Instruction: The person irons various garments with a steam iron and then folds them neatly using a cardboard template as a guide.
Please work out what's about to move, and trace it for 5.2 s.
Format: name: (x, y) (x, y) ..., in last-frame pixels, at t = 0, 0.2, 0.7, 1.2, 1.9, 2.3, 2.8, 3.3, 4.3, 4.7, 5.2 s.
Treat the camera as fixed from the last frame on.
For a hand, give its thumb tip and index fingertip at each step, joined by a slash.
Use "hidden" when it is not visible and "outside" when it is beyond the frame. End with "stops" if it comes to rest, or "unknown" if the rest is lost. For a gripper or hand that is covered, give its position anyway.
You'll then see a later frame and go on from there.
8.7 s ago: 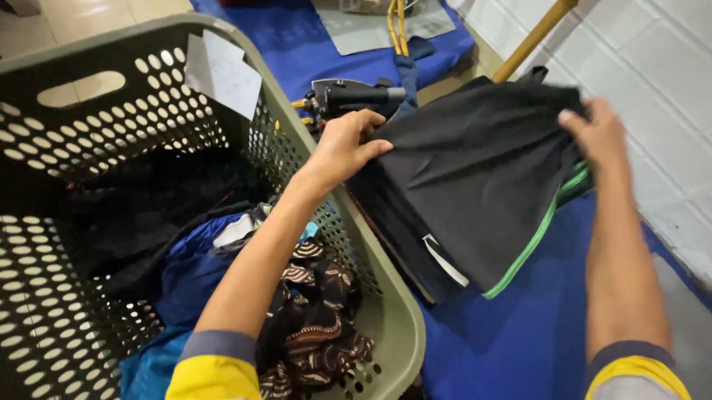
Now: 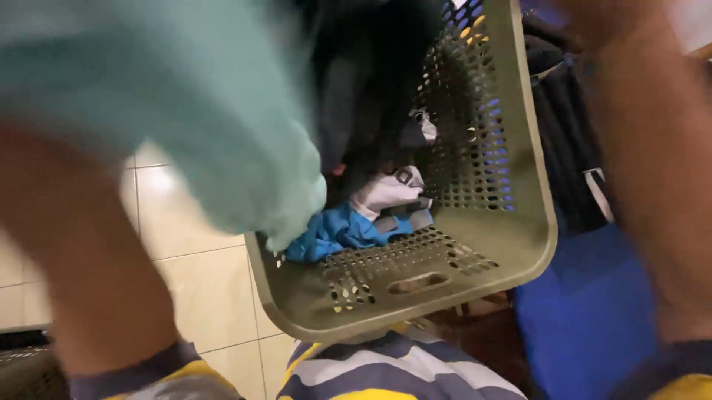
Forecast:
turquoise T-shirt with round logo: hidden hidden outside outside outside outside (615, 393) outside outside stops
gray cardboard folding template: hidden hidden hidden outside outside outside outside (640, 133) outside (705, 303) (705, 303)

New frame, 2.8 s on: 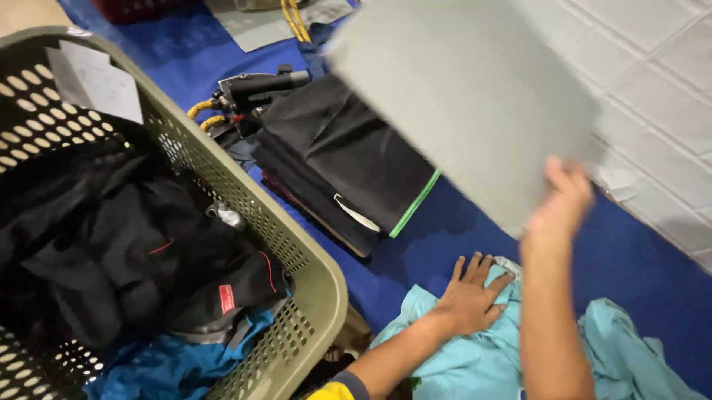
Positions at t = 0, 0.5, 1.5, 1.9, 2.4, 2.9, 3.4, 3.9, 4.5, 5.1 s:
black pants with green stripes: (356, 156) (356, 156) (356, 156) (356, 156) (368, 127) (428, 107) (603, 336) (587, 375) (590, 374) (580, 369)
turquoise T-shirt with round logo: (489, 356) (543, 368) (548, 374) stops
gray cardboard folding template: (467, 100) (385, 115) (590, 153) (548, 200) stops
left hand: (503, 306)/(511, 275) (504, 299)/(515, 268) (452, 324)/(451, 309) (450, 326)/(454, 317) (449, 326)/(448, 315) (424, 288)/(406, 243) (512, 331)/(506, 290) (497, 371)/(513, 343) (513, 319)/(531, 298) outside/(585, 397)
right hand: (546, 165)/(562, 168) (604, 349)/(621, 339) (605, 230)/(610, 244) (549, 132)/(557, 124) (444, 84)/(468, 94) (524, 59)/(554, 55) outside outside outside/(679, 395) outside

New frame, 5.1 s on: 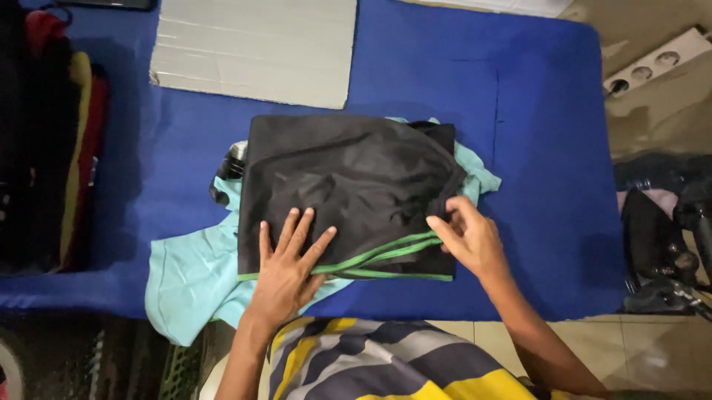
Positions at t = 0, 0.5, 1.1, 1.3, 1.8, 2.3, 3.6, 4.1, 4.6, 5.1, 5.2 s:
black pants with green stripes: (350, 197) (353, 191) (349, 192) (353, 195) (349, 195) (409, 186) (452, 205) (444, 214) (456, 198) (479, 174) (480, 173)
turquoise T-shirt with round logo: (206, 272) (206, 272) (206, 272) (206, 272) (206, 272) (206, 272) (206, 272) (206, 272) (272, 220) (105, 141) (95, 148)
left hand: (326, 275)/(334, 230) (318, 267)/(340, 234) (308, 187)/(302, 156) (263, 176)/(254, 151) (269, 124)/(246, 104) (266, 172)/(248, 147) (393, 231)/(380, 193) (416, 279)/(399, 240) (307, 236)/(291, 248) (76, 186)/(66, 195) (79, 194)/(63, 198)
right hand: (431, 221)/(444, 211) (448, 210)/(456, 215) (418, 166)/(421, 140) (459, 189)/(471, 175) (441, 191)/(443, 200) (534, 184)/(550, 151) (452, 123)/(463, 116) (461, 120)/(456, 133) (496, 107)/(516, 104) (564, 149)/(587, 149) (564, 152)/(584, 149)

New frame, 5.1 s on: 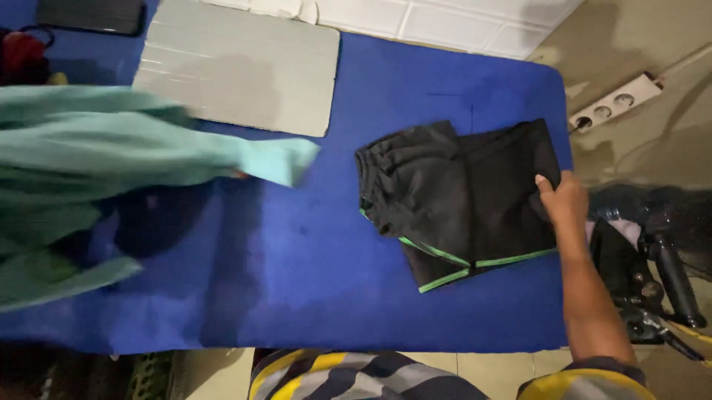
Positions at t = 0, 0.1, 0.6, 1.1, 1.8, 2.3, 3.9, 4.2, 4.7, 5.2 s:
black pants with green stripes: (462, 200) (462, 199) (474, 202) (384, 203) (366, 204) (382, 212) (377, 229) (373, 228) (372, 200) (377, 199)
turquoise T-shirt with round logo: (89, 161) (76, 169) (140, 182) stops
gray cardboard folding template: (239, 67) (239, 67) (239, 67) (239, 67) (239, 67) (239, 67) outside outside stops
left hand: (52, 206)/(40, 215) (54, 214)/(36, 218) (409, 179)/(375, 139) (203, 192)/(189, 164) (139, 208)/(119, 179) (190, 150)/(204, 137) outside (295, 63)/(311, 33) (353, 95)/(360, 74) (389, 147)/(389, 122)
right hand: (539, 178)/(560, 179) (540, 181)/(557, 178) (543, 181)/(564, 183) (544, 211)/(563, 215) (548, 224)/(560, 222) (548, 227)/(562, 228) (545, 228)/(560, 235) (545, 226)/(558, 226) (545, 224)/(558, 227) (481, 175)/(486, 147)

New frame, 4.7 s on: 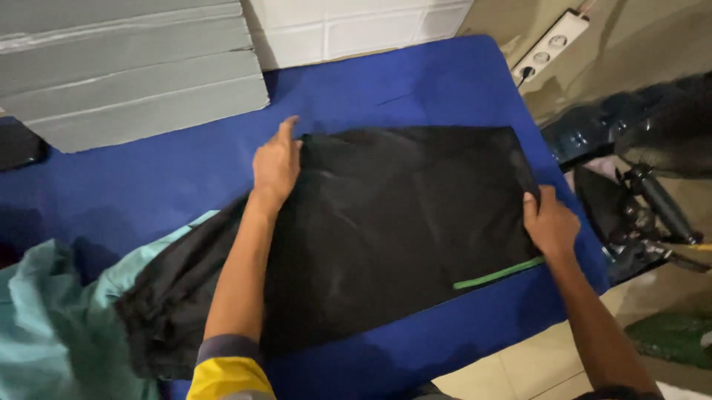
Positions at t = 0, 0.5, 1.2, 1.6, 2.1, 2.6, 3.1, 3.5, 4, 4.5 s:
black pants with green stripes: (356, 239) (360, 239) (359, 238) (359, 235) (357, 240) (354, 238) (355, 242) (343, 245) (335, 247) (334, 246)
left hand: (298, 145)/(297, 122) (354, 184)/(343, 158) (310, 148)/(299, 138) (299, 159)/(307, 144) (296, 166)/(313, 160) (295, 181)/(312, 181) (303, 199)/(316, 197) (386, 184)/(396, 160) (388, 189)/(404, 167) (391, 192)/(406, 171)
right hand: (529, 198)/(541, 196) (452, 176)/(447, 148) (457, 140)/(456, 132) (458, 138)/(453, 126) (444, 169)/(443, 158) (455, 153)/(453, 145) (464, 156)/(448, 155) (489, 144)/(475, 133) (453, 161)/(451, 151) (451, 156)/(455, 144)

